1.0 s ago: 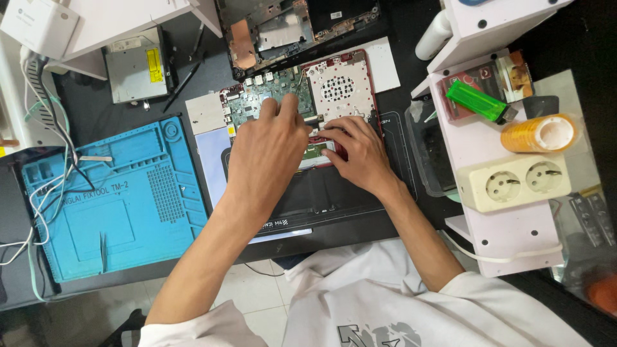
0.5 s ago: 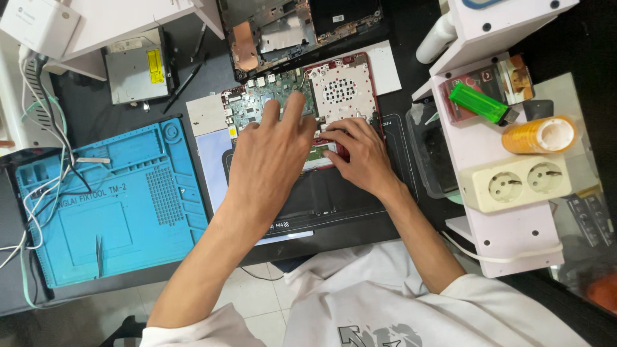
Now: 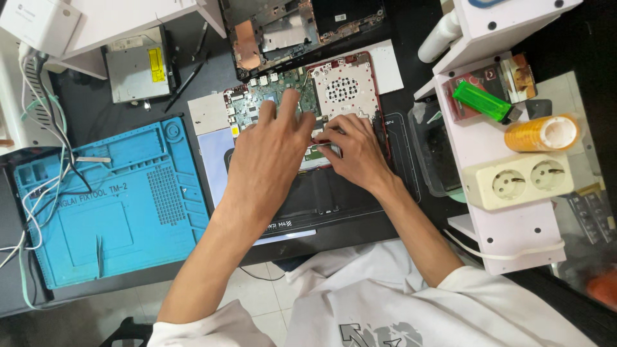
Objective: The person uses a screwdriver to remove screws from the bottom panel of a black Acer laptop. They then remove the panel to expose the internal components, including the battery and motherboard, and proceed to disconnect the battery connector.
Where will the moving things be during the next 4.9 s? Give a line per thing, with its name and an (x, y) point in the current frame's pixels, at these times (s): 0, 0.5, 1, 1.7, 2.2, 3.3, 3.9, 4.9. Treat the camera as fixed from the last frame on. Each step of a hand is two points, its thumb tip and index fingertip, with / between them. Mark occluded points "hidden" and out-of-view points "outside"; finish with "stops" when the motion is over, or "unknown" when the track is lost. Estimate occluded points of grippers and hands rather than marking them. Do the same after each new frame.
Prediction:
thin black laptop cable: (316, 142) (306, 143) (305, 144) (287, 150) (281, 155) (279, 150) (284, 146) (291, 143)
left hand: (286, 141)/(290, 129) (289, 145)/(286, 132) (283, 151)/(287, 133) (258, 153)/(248, 157) (250, 167)/(246, 167) (237, 156)/(234, 154) (235, 164)/(244, 150) (255, 155)/(256, 148)

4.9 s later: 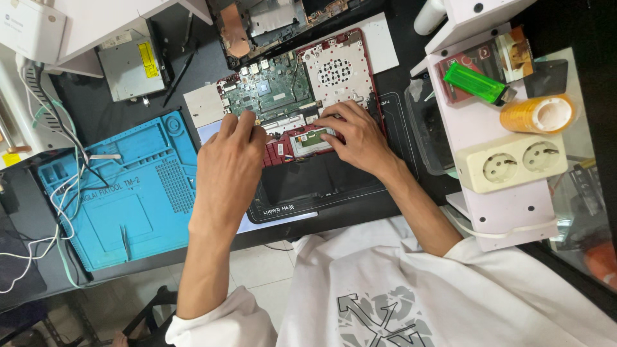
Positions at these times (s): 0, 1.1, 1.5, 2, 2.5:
thin black laptop cable: (288, 131) (286, 132) (285, 132) (277, 136) (268, 139)
left hand: (254, 147)/(253, 141) (251, 147)/(253, 130) (247, 148)/(249, 131) (245, 156)/(247, 136) (240, 153)/(227, 151)
right hand: (323, 138)/(317, 124) (324, 137)/(316, 122) (322, 137)/(315, 124) (305, 139)/(301, 129) (298, 137)/(298, 132)

